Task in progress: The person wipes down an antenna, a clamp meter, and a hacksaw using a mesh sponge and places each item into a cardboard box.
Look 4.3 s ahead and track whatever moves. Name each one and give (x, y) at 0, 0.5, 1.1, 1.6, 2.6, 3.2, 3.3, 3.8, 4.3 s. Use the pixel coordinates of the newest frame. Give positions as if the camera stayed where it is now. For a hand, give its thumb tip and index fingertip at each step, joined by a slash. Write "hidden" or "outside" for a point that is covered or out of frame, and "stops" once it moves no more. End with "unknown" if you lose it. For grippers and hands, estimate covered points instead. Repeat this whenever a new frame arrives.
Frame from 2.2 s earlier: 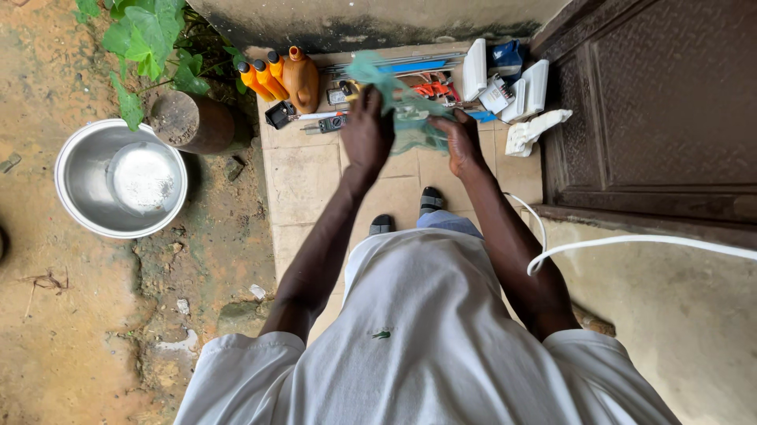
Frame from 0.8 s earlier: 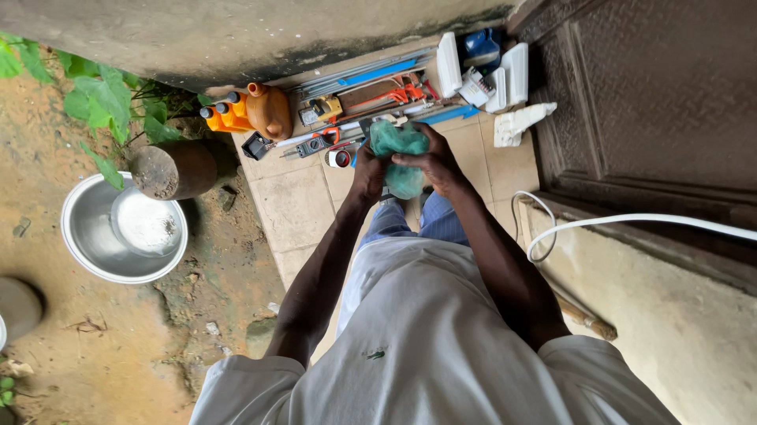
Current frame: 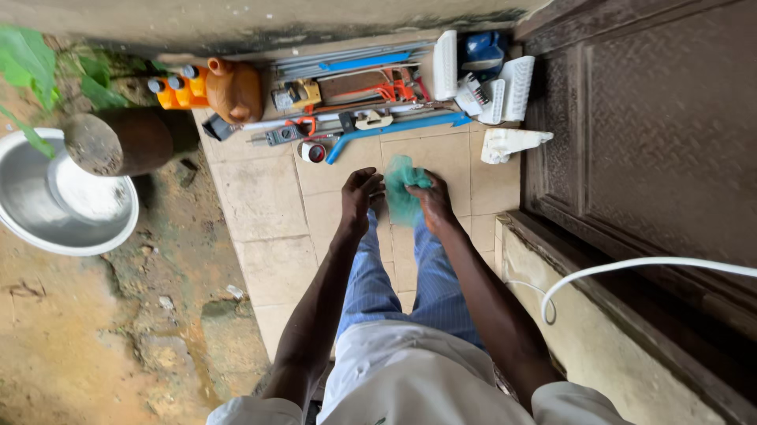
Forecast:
green mesh sponge: (403, 188) (401, 150) (396, 128) (385, 125) (418, 155) (438, 153) (436, 153) (399, 169) (374, 172)
beige fuse holder with metal prongs: (373, 119) (373, 119) (373, 119) (370, 115) (425, 141) (426, 147) (424, 146) (382, 158) (339, 138)
left hand: (376, 174)/(374, 168) (368, 166)/(367, 164) (363, 139)/(360, 137) (366, 129)/(359, 121) (396, 149)/(394, 147) (420, 141)/(420, 144) (413, 141)/(416, 144) (359, 156)/(361, 149) (319, 139)/(334, 127)
right hand: (405, 184)/(406, 169) (403, 148)/(403, 141) (397, 127)/(401, 120) (386, 122)/(387, 116) (418, 158)/(423, 152) (441, 150)/(445, 146) (438, 151)/(442, 146) (403, 164)/(406, 157) (382, 159)/(376, 150)

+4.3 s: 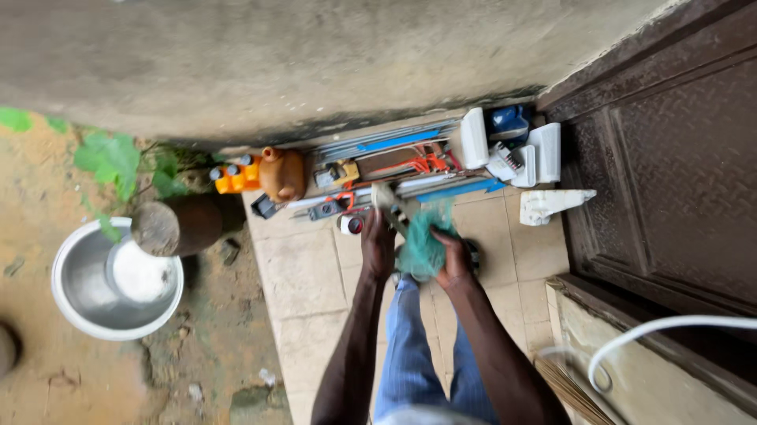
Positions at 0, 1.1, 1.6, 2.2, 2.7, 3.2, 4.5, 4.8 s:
green mesh sponge: (423, 240) (428, 228) (409, 351) (265, 422) outside outside outside outside
beige fuse holder with metal prongs: (392, 209) (442, 304) (428, 387) outside outside outside outside outside
left hand: (373, 212)/(385, 200) (402, 297)/(433, 278) (394, 369)/(413, 332) (302, 416)/(316, 397) outside/(263, 424) outside outside outside
right hand: (431, 226)/(424, 219) (447, 226)/(436, 225) (432, 331)/(413, 340) (308, 411)/(291, 423) outside outside outside outside

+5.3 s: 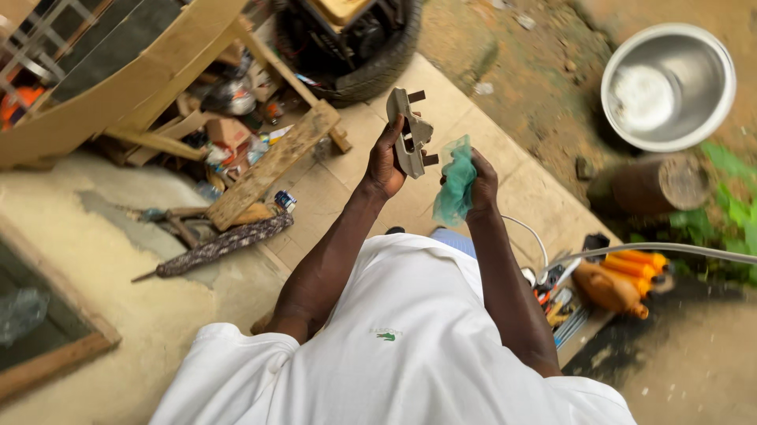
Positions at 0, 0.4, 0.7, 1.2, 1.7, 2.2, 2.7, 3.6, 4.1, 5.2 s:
green mesh sponge: (455, 183) (381, 150) (353, 129) (260, 100) (203, 77) (153, 39) (97, 39) outside outside outside
beige fuse holder with metal prongs: (409, 132) (329, 89) (296, 81) (212, 98) (164, 81) (110, 51) (48, 44) outside outside outside
left hand: (398, 115)/(418, 115) (308, 87)/(326, 77) (281, 90)/(286, 78) (195, 111)/(194, 110) (150, 95)/(139, 94) (109, 68)/(95, 71) (39, 57)/(33, 62) outside (66, 19)/(45, 13) outside
right hand: (476, 148)/(458, 153) (368, 119)/(363, 110) (334, 100)/(327, 96) (242, 69)/(236, 72) (180, 48)/(180, 43) (124, 13)/(129, 14) (68, 19)/(73, 20) outside outside outside

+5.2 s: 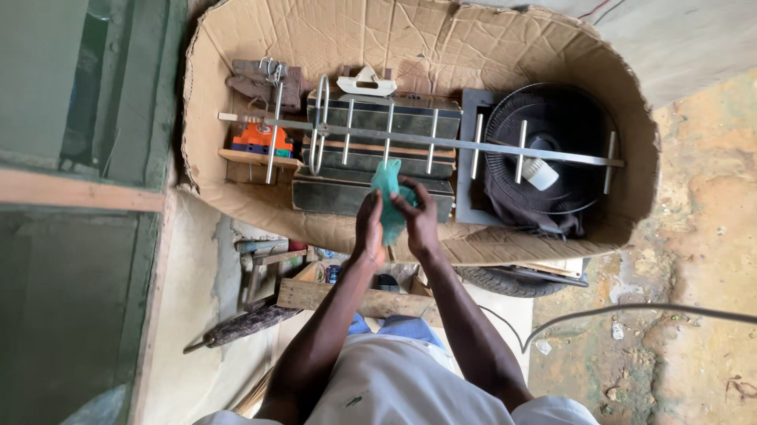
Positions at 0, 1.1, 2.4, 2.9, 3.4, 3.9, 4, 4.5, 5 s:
green mesh sponge: (390, 198) (440, 351) outside outside outside outside outside outside outside
left hand: (383, 195)/(387, 188) (425, 368)/(440, 333) outside outside outside outside outside outside outside
right hand: (397, 193)/(398, 181) (448, 355)/(455, 346) outside outside outside outside outside outside outside

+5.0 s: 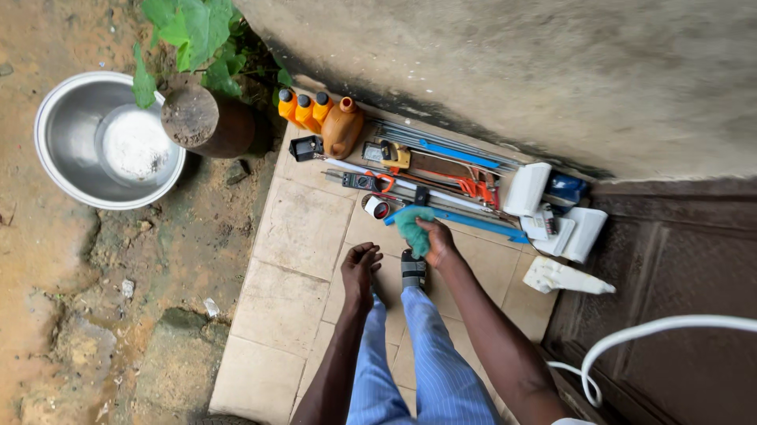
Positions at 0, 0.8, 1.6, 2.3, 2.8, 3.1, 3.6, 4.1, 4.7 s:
green mesh sponge: (414, 227) (392, 197) (386, 194) (387, 223) (332, 264) (275, 282) outside outside (227, 354)
black clamp meter with orange jaws: (365, 182) (365, 182) (365, 190) (340, 231) (260, 341) (208, 364) (201, 327) (243, 315) (219, 356)
left hand: (372, 250)/(371, 245) (353, 197)/(352, 196) (351, 203)/(344, 195) (280, 239)/(313, 233) (198, 370)/(249, 326) (167, 409)/(204, 353) (178, 363)/(208, 350) (213, 359)/(250, 339) (217, 398)/(222, 339)
right hand: (418, 218)/(413, 216) (391, 190)/(390, 190) (388, 188)/(386, 186) (393, 214)/(390, 204) (337, 253)/(330, 238) (279, 271)/(270, 263) (239, 407)/outside (248, 422)/outside (275, 341)/(208, 359)

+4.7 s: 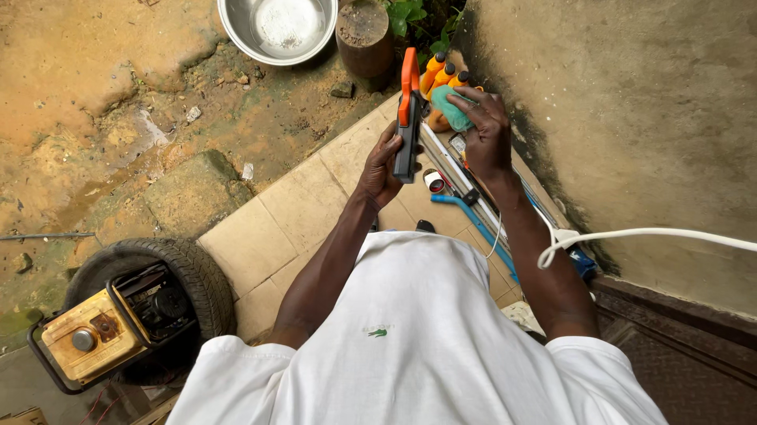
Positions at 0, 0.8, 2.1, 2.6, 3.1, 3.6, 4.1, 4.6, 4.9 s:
green mesh sponge: (451, 106) (443, 110) (369, 137) (382, 84) (346, 108) (419, 110) (404, 135) (349, 154) (319, 168)
black clamp meter with orange jaws: (408, 123) (407, 127) (364, 113) (365, 112) (339, 116) (368, 133) (354, 144) (300, 174) (256, 198)
left hand: (401, 138)/(406, 120) (396, 139)/(398, 114) (336, 120)/(354, 100) (343, 117)/(361, 112) (310, 119)/(346, 106) (328, 144)/(372, 116) (320, 167)/(352, 128) (269, 192)/(296, 156) (237, 220)/(254, 186)
right hand: (472, 121)/(450, 97) (460, 113)/(439, 100) (387, 143)/(371, 143) (380, 86)/(379, 64) (352, 129)/(339, 115) (419, 115)/(415, 101) (404, 136)/(399, 123) (350, 155)/(342, 144) (320, 169)/(314, 157)

